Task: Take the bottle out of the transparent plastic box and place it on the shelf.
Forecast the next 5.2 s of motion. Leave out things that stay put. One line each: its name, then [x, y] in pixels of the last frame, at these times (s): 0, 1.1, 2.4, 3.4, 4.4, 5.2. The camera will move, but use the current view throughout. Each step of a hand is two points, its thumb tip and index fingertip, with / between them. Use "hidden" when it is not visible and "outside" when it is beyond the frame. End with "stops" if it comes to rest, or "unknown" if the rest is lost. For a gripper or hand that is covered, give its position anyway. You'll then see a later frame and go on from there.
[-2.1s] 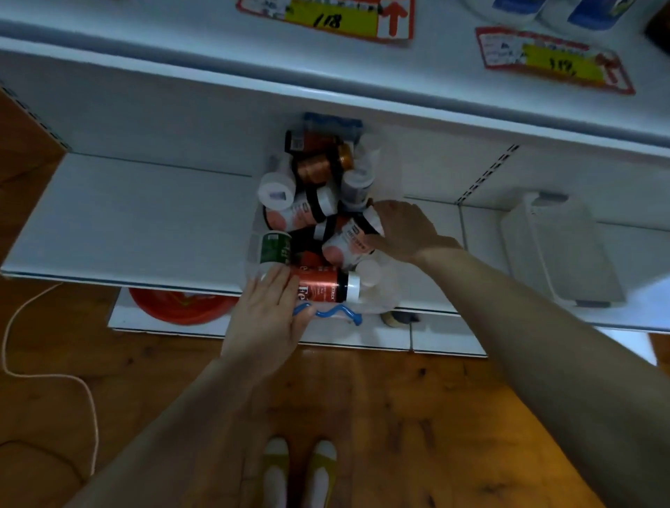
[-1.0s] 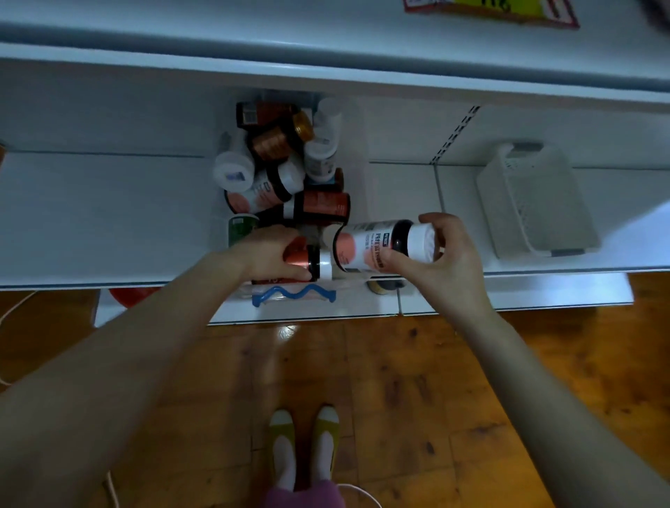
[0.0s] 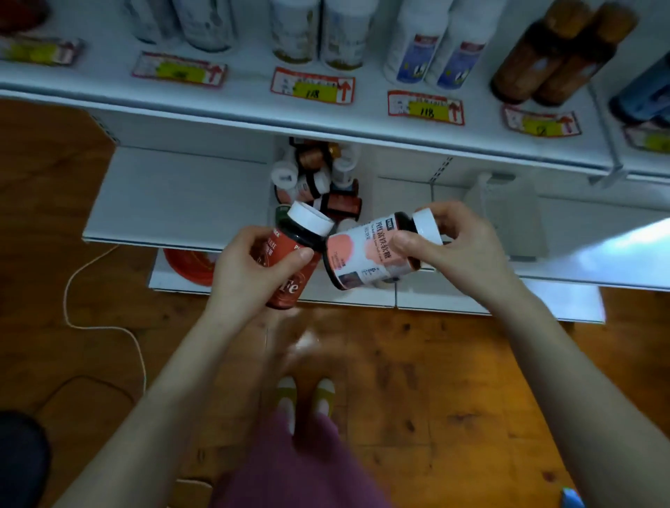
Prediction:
dark bottle with pink and white label: [379, 249] outside outside outside stops
red Fe bottle with white cap: [291, 257] outside outside outside outside outside
left hand: [304, 249]/[278, 227] outside outside outside [4, 82]/outside outside

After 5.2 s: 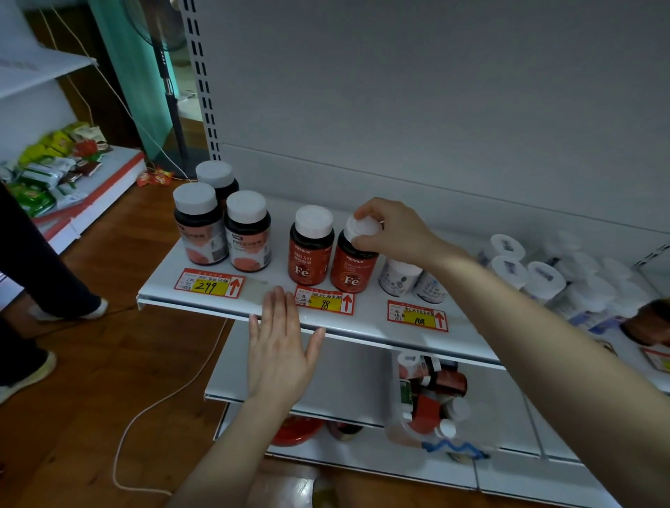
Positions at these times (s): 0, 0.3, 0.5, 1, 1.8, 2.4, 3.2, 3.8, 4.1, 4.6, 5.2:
brown bottle with gold cap: hidden hidden hidden hidden [439, 342] [439, 342] [464, 376] [595, 442] outside outside outside
white bottle with grey print: hidden hidden hidden hidden [425, 360] [411, 344] [437, 401] [559, 459] [665, 453] outside outside
left hand: [319, 320]/[286, 306] [320, 322]/[287, 302] [319, 326]/[287, 294] [507, 436]/[480, 405] [431, 399]/[416, 389] [414, 365]/[398, 358] [449, 420]/[420, 399] [582, 489]/[518, 424] outside/[633, 420] outside outside
right hand: [353, 239]/[352, 214] [352, 237]/[352, 212] [359, 233]/[361, 208] [608, 307]/[592, 295] [514, 422]/[507, 403] [458, 359]/[458, 342] [459, 383]/[468, 374] [601, 440]/[605, 412] outside outside outside

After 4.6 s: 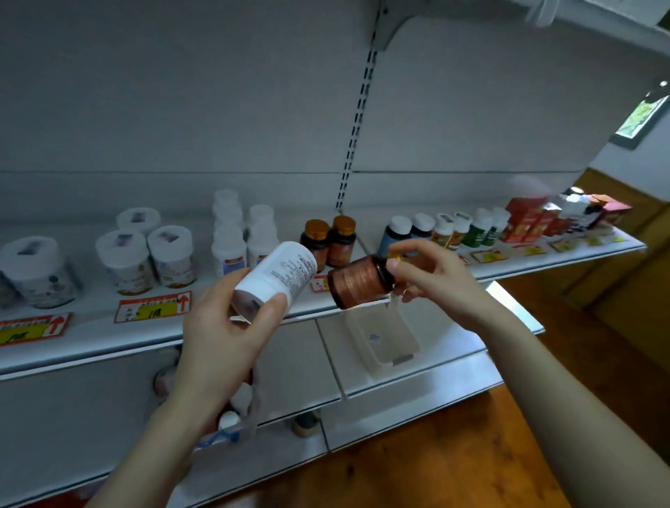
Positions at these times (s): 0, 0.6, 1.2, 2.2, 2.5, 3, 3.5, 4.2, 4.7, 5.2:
brown bottle with gold cap: [364, 281] [328, 180] [310, 209] [301, 230] stops
white bottle with grey print: [275, 280] [301, 233] [262, 227] [255, 199] [228, 188] [164, 236] outside outside outside outside
left hand: [280, 302]/[272, 276] [308, 245]/[296, 236] [268, 248]/[251, 224] [211, 192]/[243, 207] [247, 200]/[206, 175] [169, 237]/[146, 201] [21, 328]/outside [18, 337]/outside [16, 338]/outside [13, 342]/outside
right hand: [389, 262]/[386, 252] [340, 148]/[340, 148] [298, 199]/[301, 189] [260, 172]/[246, 161] [250, 176]/[240, 194] [134, 215]/[124, 202] outside outside outside outside

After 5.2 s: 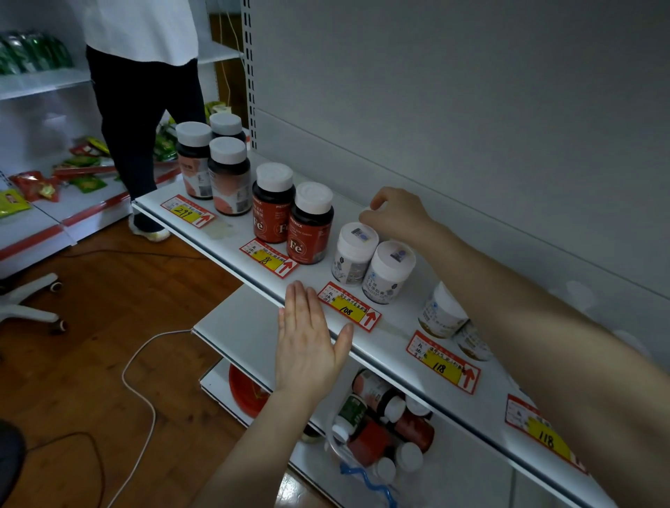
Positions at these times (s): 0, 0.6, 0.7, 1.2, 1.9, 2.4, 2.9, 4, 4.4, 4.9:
white bottle with grey print: [420, 403] [420, 403] [420, 403] [420, 403] [420, 403] [415, 397] [420, 423] [431, 505] outside outside
dark bottle with pink and white label: [378, 395] [378, 395] [378, 395] [378, 395] [378, 395] [378, 395] [378, 395] [376, 444] [331, 488] outside
left hand: [349, 321]/[308, 282] [353, 326]/[311, 284] [364, 345]/[327, 302] [368, 476]/[352, 451] [352, 450]/[341, 422] [356, 445]/[345, 419] [363, 440]/[361, 413] [391, 449]/[374, 414] [353, 465]/[350, 436] outside/[329, 469]
right hand: [363, 211]/[370, 206] [414, 214]/[418, 215] [423, 214]/[426, 214] [501, 317]/[497, 302] [419, 473]/[424, 452] [412, 410]/[419, 375] [414, 435]/[434, 412] outside outside outside

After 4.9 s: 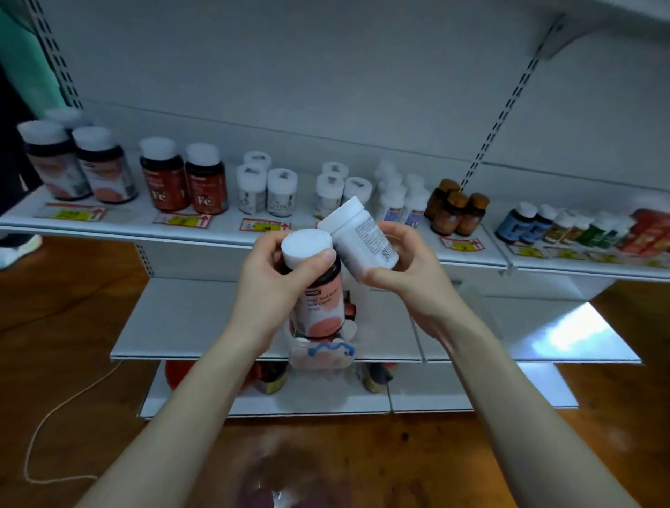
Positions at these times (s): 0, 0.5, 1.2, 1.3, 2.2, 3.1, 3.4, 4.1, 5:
white bottle with grey print: [359, 239] [330, 226] [317, 221] [321, 220] [294, 156] [293, 156] [288, 161] stops
dark bottle with pink and white label: [314, 285] [272, 269] [244, 266] [248, 264] [247, 187] [247, 171] [246, 170] [252, 156] [186, 113]
left hand: [335, 254]/[310, 234] [298, 225]/[266, 202] [257, 215]/[235, 198] [260, 214]/[238, 197] [251, 150]/[233, 148] [246, 135]/[222, 136] [245, 135]/[220, 135] [244, 123]/[231, 124] [210, 141]/[163, 110]
right hand: [361, 280]/[370, 229] [301, 219]/[311, 196] [307, 197]/[293, 183] [291, 189]/[297, 193] [303, 136]/[295, 130] [295, 155]/[287, 143] [290, 164]/[282, 154] [300, 150]/[283, 143] [202, 117]/[186, 111]

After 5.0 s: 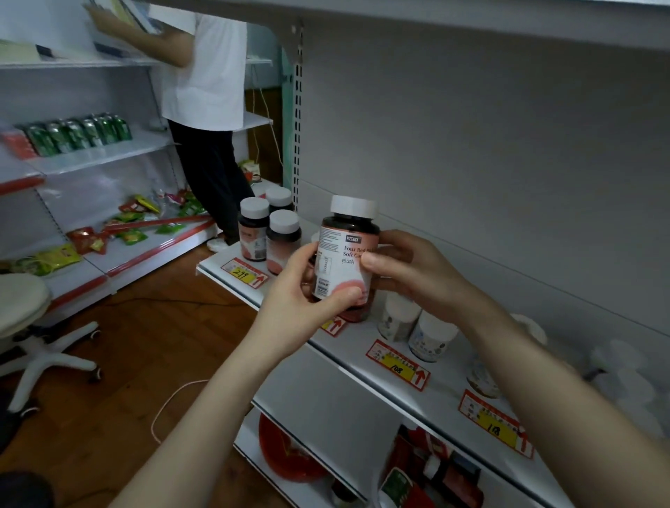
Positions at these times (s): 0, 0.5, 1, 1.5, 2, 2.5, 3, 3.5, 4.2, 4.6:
dark bottle with pink and white label: [344, 255] [271, 219] [256, 213] [294, 171] [289, 202] [293, 207] [294, 218] hidden hidden hidden
left hand: [359, 289]/[331, 234] [294, 252]/[284, 213] [285, 254]/[265, 215] [257, 286]/[225, 261] [258, 289]/[228, 284] [258, 288]/[230, 286] [272, 303]/[265, 286] outside outside/[386, 484] [395, 504]/[388, 485]
right hand: [362, 258]/[352, 239] [305, 197]/[313, 178] [294, 185]/[299, 173] [316, 158]/[331, 140] [293, 202]/[302, 185] [294, 203]/[302, 197] [348, 197]/[350, 197] [589, 440]/[577, 417] outside outside

